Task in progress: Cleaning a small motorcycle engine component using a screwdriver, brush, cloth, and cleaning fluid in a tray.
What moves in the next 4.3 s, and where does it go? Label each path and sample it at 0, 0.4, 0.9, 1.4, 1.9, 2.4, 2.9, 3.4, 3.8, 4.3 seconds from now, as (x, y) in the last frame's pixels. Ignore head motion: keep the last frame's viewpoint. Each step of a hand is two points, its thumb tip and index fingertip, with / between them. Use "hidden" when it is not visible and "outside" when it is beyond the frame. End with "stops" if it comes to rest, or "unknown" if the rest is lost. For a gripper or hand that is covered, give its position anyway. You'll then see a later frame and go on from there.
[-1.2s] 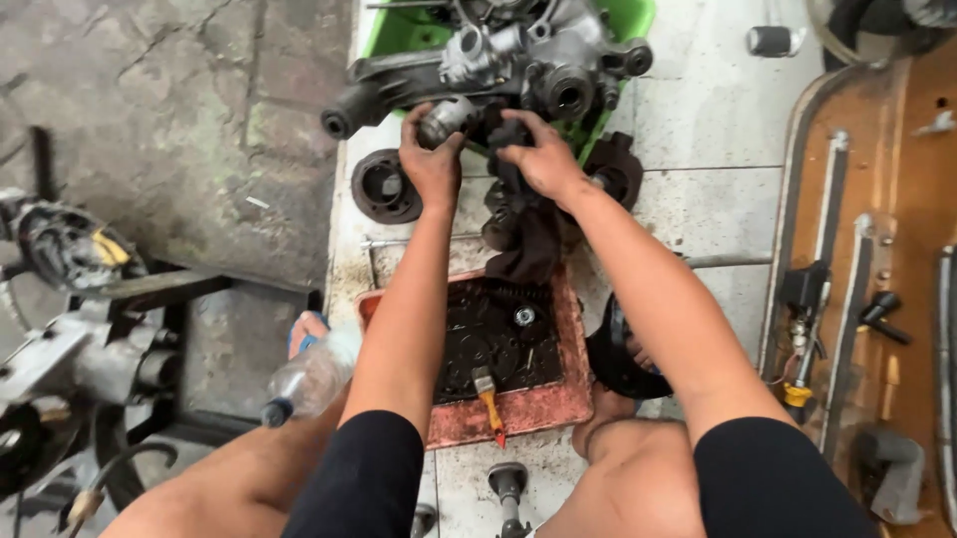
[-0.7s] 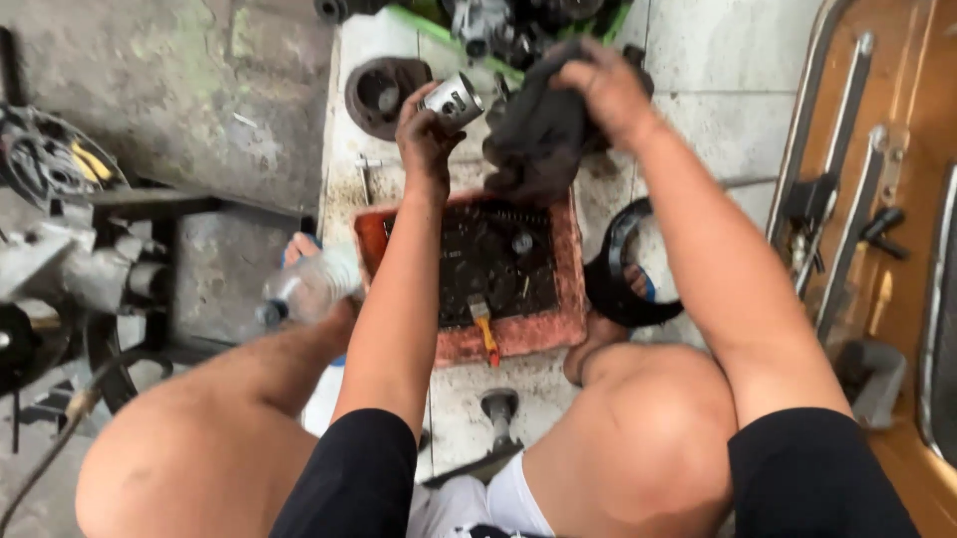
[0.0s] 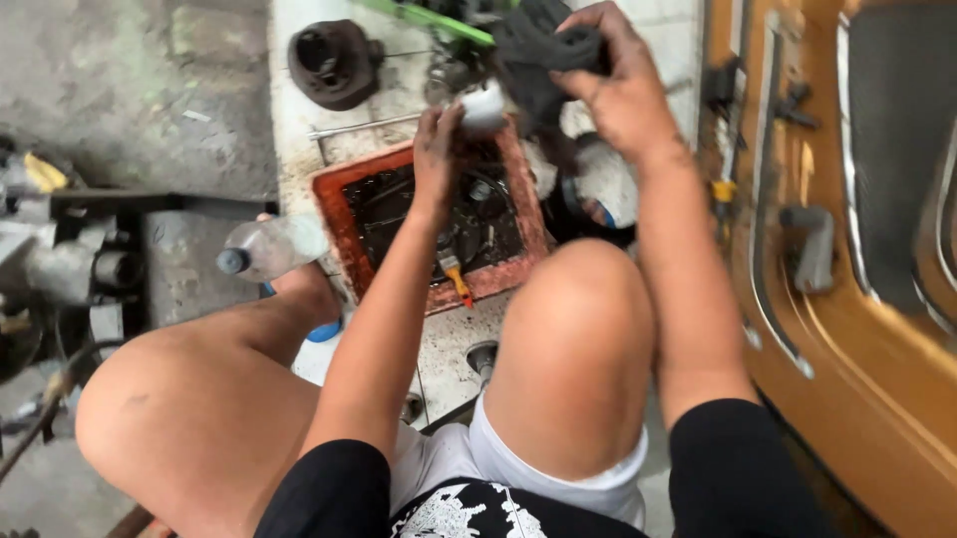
silver metal piston: (478, 108) (672, 47) (607, 96) (371, 170) (407, 242) (390, 234) (356, 174) (337, 155) (331, 147) (340, 141)
dark cleaning cloth: (541, 67) (718, 79) (776, 92) stops
paintbrush with red-tipped yellow handle: (456, 278) (456, 278) (456, 278) (456, 278) (440, 244) (399, 232) (413, 207) (468, 227) (431, 221) (423, 218)
left hand: (453, 111)/(460, 115) (649, 56)/(638, 49) (594, 129)/(587, 84) (377, 189)/(366, 162) (398, 252)/(393, 237) (398, 248)/(384, 232) (381, 201)/(338, 146) (365, 190)/(312, 118) (368, 180)/(306, 101) (376, 171)/(315, 101)
right hand: (557, 78)/(566, 33) (780, 80)/(839, 50) (654, 122)/(672, 88) (442, 172)/(464, 165) (452, 256)/(452, 239) (415, 237)/(419, 238) (470, 145)/(456, 145) (524, 146)/(521, 129) (475, 143)/(469, 139) (484, 147)/(481, 137)

